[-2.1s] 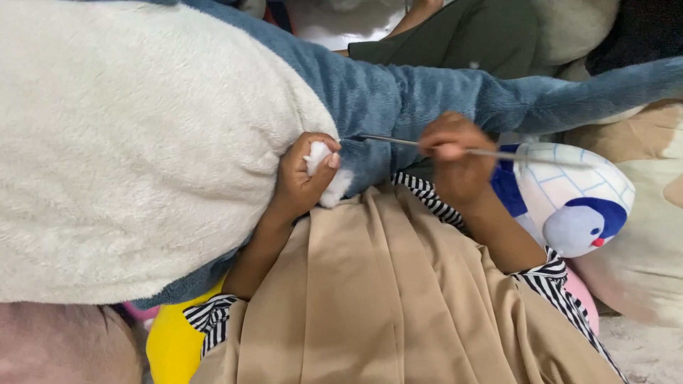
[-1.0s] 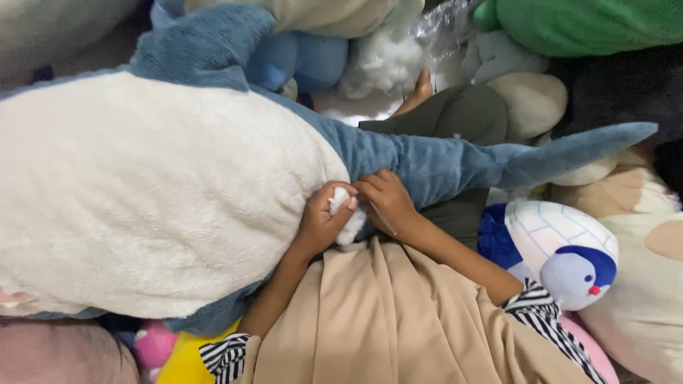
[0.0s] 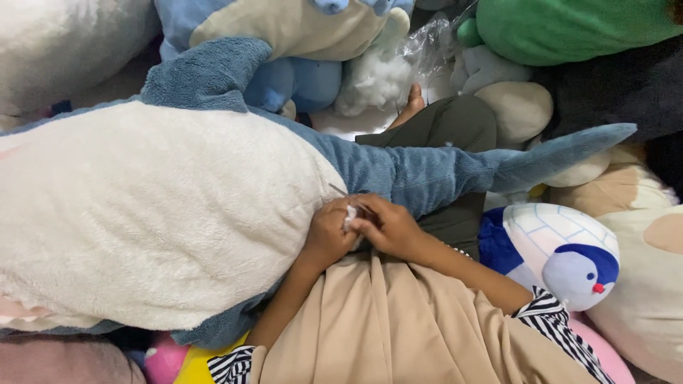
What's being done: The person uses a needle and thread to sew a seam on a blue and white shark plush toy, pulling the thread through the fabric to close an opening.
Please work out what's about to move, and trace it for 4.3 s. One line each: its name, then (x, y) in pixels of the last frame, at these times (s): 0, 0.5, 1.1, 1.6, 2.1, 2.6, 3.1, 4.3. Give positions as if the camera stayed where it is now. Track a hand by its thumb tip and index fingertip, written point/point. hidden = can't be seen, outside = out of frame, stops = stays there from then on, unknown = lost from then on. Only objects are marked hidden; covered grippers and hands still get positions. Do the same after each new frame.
long thin metal needle: (357, 203) (365, 193) (433, 146) (435, 171) (437, 201) (419, 192) (402, 195) hidden
blue and white shark plush: (208, 205) (207, 207) (211, 205) (240, 208) (241, 206) (233, 203) (214, 201) (212, 203)
left hand: (365, 216)/(352, 215) (367, 213)/(364, 217) (339, 212)/(347, 209) (340, 218)/(350, 211) (349, 220)/(357, 211) (356, 218)/(360, 210) (356, 208)/(361, 200) (365, 210)/(355, 172)
right hand: (351, 220)/(353, 203) (364, 206)/(367, 208) (417, 164)/(420, 166) (367, 200)/(367, 200) (436, 202)/(417, 200) (396, 191)/(389, 190) (379, 195)/(375, 195) (361, 205)/(362, 204)

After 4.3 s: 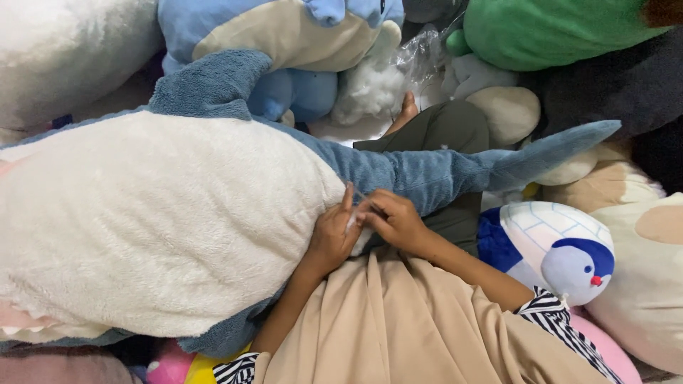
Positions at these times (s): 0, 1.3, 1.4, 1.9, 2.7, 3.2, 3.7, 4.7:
long thin metal needle: hidden (354, 194) (353, 197) (479, 185) (392, 197) (385, 195) (366, 196) (358, 193)
blue and white shark plush: (211, 215) (216, 211) (216, 211) (238, 210) (218, 207) stops
left hand: (362, 218)/(351, 181) (353, 216)/(348, 204) (351, 216)/(346, 204) (347, 216)/(336, 203) (353, 213)/(351, 205) (354, 213)/(353, 205) (346, 207)/(346, 199) (359, 213)/(351, 203)
right hand: (358, 213)/(360, 212) (363, 199)/(365, 203) (361, 207)/(365, 211) (480, 189)/(429, 191) (368, 196)/(365, 198) (361, 197)/(364, 201) (356, 213)/(357, 202) (360, 211)/(360, 211)

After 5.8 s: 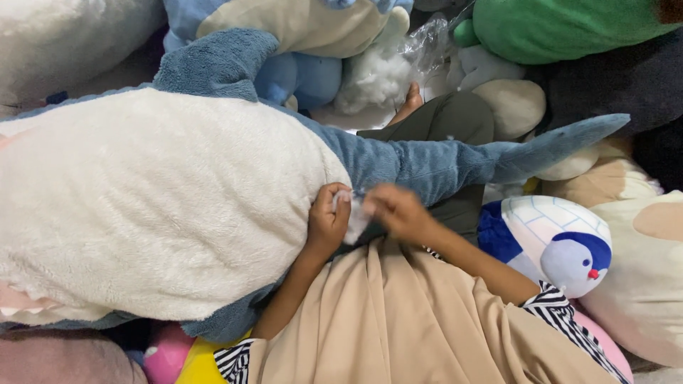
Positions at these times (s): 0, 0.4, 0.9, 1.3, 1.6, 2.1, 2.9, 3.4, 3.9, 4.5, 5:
long thin metal needle: (361, 185) (352, 188) (446, 167) (419, 188) (422, 177) (419, 191) (370, 192) (361, 184) (355, 184) (349, 184) (360, 191)
blue and white shark plush: (212, 196) (213, 199) (234, 199) (234, 199) (221, 195) (215, 199) (216, 201) (216, 202) (211, 201) stops
left hand: (343, 194)/(347, 189) (350, 205)/(350, 200) (342, 209)/(347, 204) (345, 211)/(346, 207) (356, 211)/(346, 199) (358, 220)/(350, 203) (347, 205)/(347, 197) (353, 206)/(348, 198) (344, 206)/(338, 201) stops
right hand: (367, 206)/(368, 204) (364, 197)/(363, 197) (435, 161)/(407, 169) (375, 184)/(379, 190) (392, 175)/(388, 178) (387, 188)/(386, 198) (359, 210)/(360, 196) (364, 199)/(365, 202) (361, 184)/(359, 185) (363, 196)/(360, 194) (360, 203)/(354, 182)

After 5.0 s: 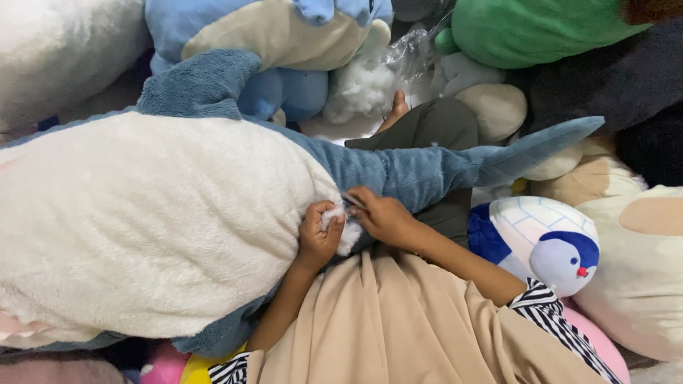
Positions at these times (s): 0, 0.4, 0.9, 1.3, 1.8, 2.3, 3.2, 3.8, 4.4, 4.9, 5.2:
long thin metal needle: (353, 201) (365, 201) (379, 201) (382, 214) (379, 209) hidden hidden (333, 188) (349, 198) (330, 178) (342, 178)
wad of white stuffing: (340, 227) (340, 228) (343, 228) (344, 228) (343, 223) (348, 224) (348, 235) (346, 232) (342, 231) (354, 234) (350, 236)
left hand: (338, 214)/(332, 206) (340, 215)/(333, 208) (341, 213)/(337, 206) (341, 214)/(338, 206) (335, 212)/(332, 198) (352, 216)/(340, 199) (345, 221)/(350, 213) (344, 222)/(349, 212) (338, 219)/(345, 210) (355, 218)/(361, 210) (354, 221)/(356, 212)
right hand: (354, 212)/(347, 191) (400, 179)/(381, 182) (353, 203)/(358, 199) (350, 212)/(352, 208) (351, 206)/(357, 204) (357, 213)/(353, 198) (370, 193)/(368, 192) (353, 202)/(347, 197) (347, 210)/(343, 196) (347, 199)/(346, 191) (342, 191)/(342, 191)

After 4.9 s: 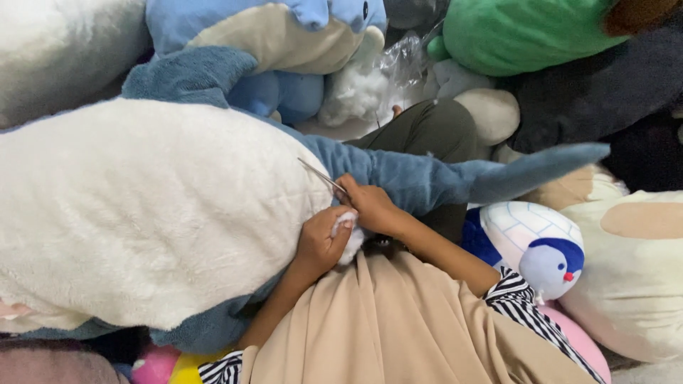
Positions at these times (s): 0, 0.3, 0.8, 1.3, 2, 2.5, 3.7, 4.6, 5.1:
long thin metal needle: (323, 177) (336, 177) (311, 163) (418, 169) (389, 194) (381, 196) (383, 196) (353, 185) (337, 180)
wad of white stuffing: (348, 234) (344, 235) (327, 222) (330, 222) (318, 213) (319, 219) (321, 217) (325, 215) (338, 214)
blue and white shark plush: (194, 205) (191, 210) (180, 197) (197, 202) (197, 209) (198, 209) (197, 210) (193, 203) (183, 197)
left hand: (350, 218)/(356, 209) (348, 221)/(350, 211) (328, 208)/(330, 198) (333, 213)/(337, 201) (320, 201)/(304, 183) (319, 210)/(304, 193) (326, 209)/(308, 191) (332, 210)/(315, 182) (336, 205)/(338, 201)
right hand: (341, 198)/(340, 190) (336, 190)/(336, 190) (322, 181)/(320, 176) (429, 142)/(408, 156) (357, 190)/(350, 186) (353, 190)/(342, 189) (360, 193)/(349, 192) (323, 211)/(325, 197) (336, 186)/(341, 191)

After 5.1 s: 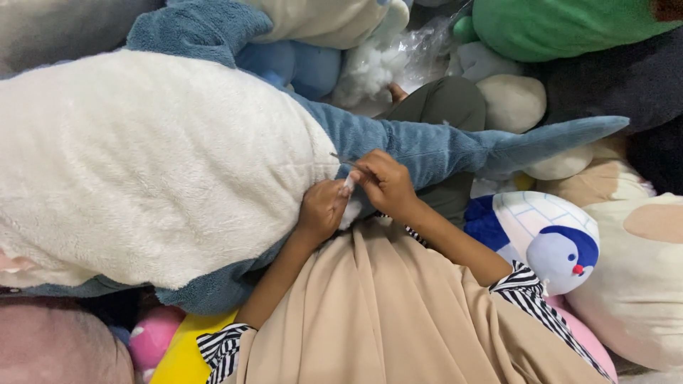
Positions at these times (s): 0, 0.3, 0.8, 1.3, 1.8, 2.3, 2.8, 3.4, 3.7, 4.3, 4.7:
long thin metal needle: (352, 164) (345, 162) (336, 159) (454, 158) (398, 183) (410, 183) (384, 191) (412, 176) (383, 187) (383, 195) (376, 188)
wad of white stuffing: (350, 198) (351, 213) (353, 206) (354, 211) stops
blue and white shark plush: (201, 169) (203, 167) (204, 164) (223, 178) (221, 177) (220, 175) (220, 176) (218, 176) (213, 174) (204, 175) (203, 174)
left hand: (349, 191)/(351, 187) (350, 206)/(352, 201) (355, 205)/(348, 200) (352, 210)/(355, 202) (353, 207)/(355, 200) (354, 208)/(356, 200) (355, 215)/(361, 205) (354, 209)/(357, 200) stops
right hand: (351, 170)/(355, 175) (382, 137)/(384, 144) (355, 173)/(354, 171) (439, 162)/(405, 163) (364, 172)/(359, 170) (372, 173)/(367, 174) (352, 164)/(350, 161) (380, 166)/(373, 165) (351, 165)/(350, 163) (350, 175)/(347, 175) (348, 165)/(343, 165)

